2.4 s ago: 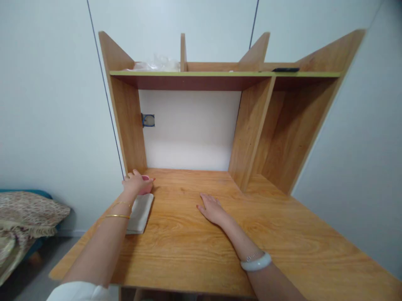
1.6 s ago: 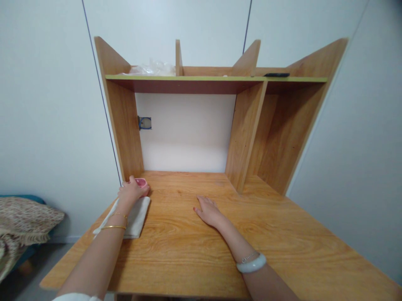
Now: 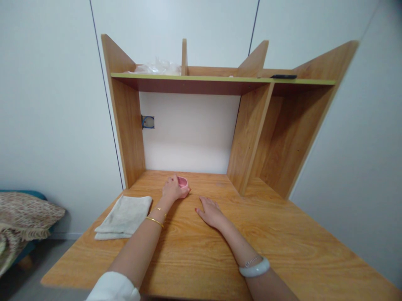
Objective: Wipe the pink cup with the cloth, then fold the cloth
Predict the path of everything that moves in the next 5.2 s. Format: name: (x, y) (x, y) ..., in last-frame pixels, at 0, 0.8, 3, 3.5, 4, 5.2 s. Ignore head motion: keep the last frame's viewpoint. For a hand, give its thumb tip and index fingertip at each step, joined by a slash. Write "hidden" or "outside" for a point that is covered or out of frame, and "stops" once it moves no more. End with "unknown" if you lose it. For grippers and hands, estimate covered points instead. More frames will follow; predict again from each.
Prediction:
light grey cloth: (125, 217) (131, 216) (209, 186) (209, 189) (209, 190) hidden
left hand: (189, 190)/(176, 177) (148, 203)/(147, 200) unknown
right hand: (197, 210)/(200, 198) (197, 209)/(200, 199) (209, 171)/(209, 171) (202, 180)/(204, 182) (202, 190)/(205, 189) unknown

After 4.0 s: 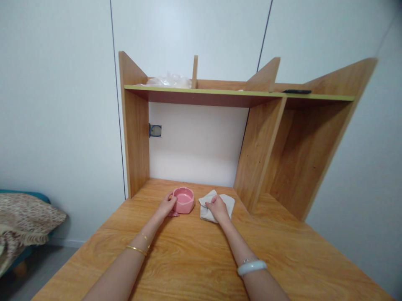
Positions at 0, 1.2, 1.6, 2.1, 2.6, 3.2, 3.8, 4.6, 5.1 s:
pink cup: (183, 201) (192, 205) (196, 207) (202, 194) (197, 203) (200, 196) (198, 200) (195, 202) (194, 204)
left hand: (177, 196)/(174, 194) (189, 206)/(190, 191) (194, 212)/(196, 193) (201, 213)/(190, 189) (201, 215)/(192, 194) (197, 208)/(189, 191) (200, 213)/(193, 198) (194, 211)/(189, 198) (193, 208)/(188, 200)

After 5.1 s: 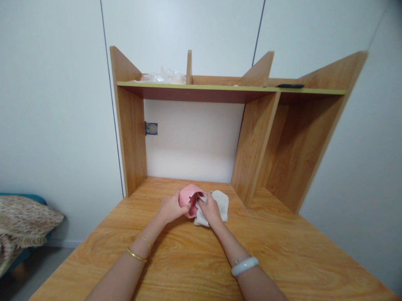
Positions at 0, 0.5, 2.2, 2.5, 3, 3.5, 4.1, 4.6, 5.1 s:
pink cup: (191, 201) (195, 192) (193, 200) (193, 203) (200, 190) (196, 193) (190, 196) (192, 203) (194, 204)
left hand: (190, 204)/(185, 197) (198, 205)/(190, 190) (192, 205)/(187, 191) (192, 207)/(187, 191) (199, 207)/(192, 190) (194, 204)/(189, 190) (191, 202)/(182, 189) (192, 204)/(186, 192) (195, 207)/(190, 191)

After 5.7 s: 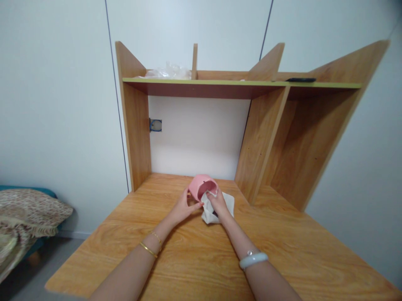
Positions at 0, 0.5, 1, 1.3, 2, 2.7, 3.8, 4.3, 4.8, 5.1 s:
pink cup: (203, 189) (199, 191) (198, 198) (198, 195) (197, 192) (197, 199) (195, 197) (193, 198) (195, 201) (196, 200)
left hand: (202, 203)/(194, 187) (200, 202)/(194, 189) (199, 206)/(193, 192) (197, 197)/(190, 185) (196, 201)/(190, 186) (197, 202)/(190, 187) (195, 198)/(188, 188) (194, 200)/(187, 190) (197, 203)/(191, 191) (195, 197)/(191, 188)
right hand: (207, 193)/(210, 186) (202, 197)/(210, 187) (206, 199)/(210, 185) (207, 196)/(209, 186) (202, 198)/(211, 185) (205, 196)/(208, 183) (204, 195)/(212, 184) (198, 207)/(205, 186) (203, 202)/(206, 186) (205, 199)/(206, 186)

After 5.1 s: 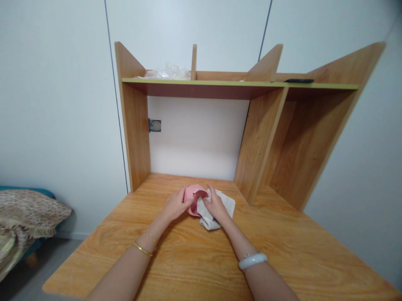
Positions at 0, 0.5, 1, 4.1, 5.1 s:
pink cup: (195, 200) (199, 188) (195, 199) (188, 185) (226, 194)
light grey cloth: (216, 209) (215, 211) (216, 210) (192, 201) (185, 195)
left hand: (194, 197)/(190, 188) (197, 196)/(191, 185) (196, 202)/(190, 190) (178, 182)/(186, 190) (191, 190)/(203, 205)

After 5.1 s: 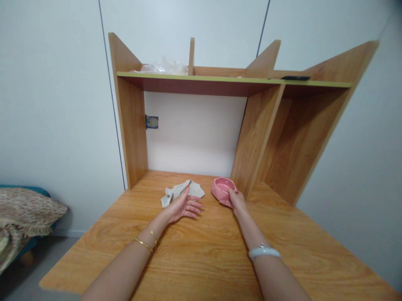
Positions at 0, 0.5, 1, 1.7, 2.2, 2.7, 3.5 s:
left hand: (188, 186)/(200, 200) (192, 190)/(200, 201) (198, 196)/(198, 194) (177, 191)/(178, 191) (166, 189)/(165, 195) (164, 183)/(163, 185) (149, 181)/(149, 182)
right hand: (227, 190)/(227, 188) (227, 190)/(228, 187) (227, 187)/(236, 185) (208, 199)/(205, 197) (202, 196)/(201, 198) (205, 177)/(203, 176) (204, 176)/(207, 174)

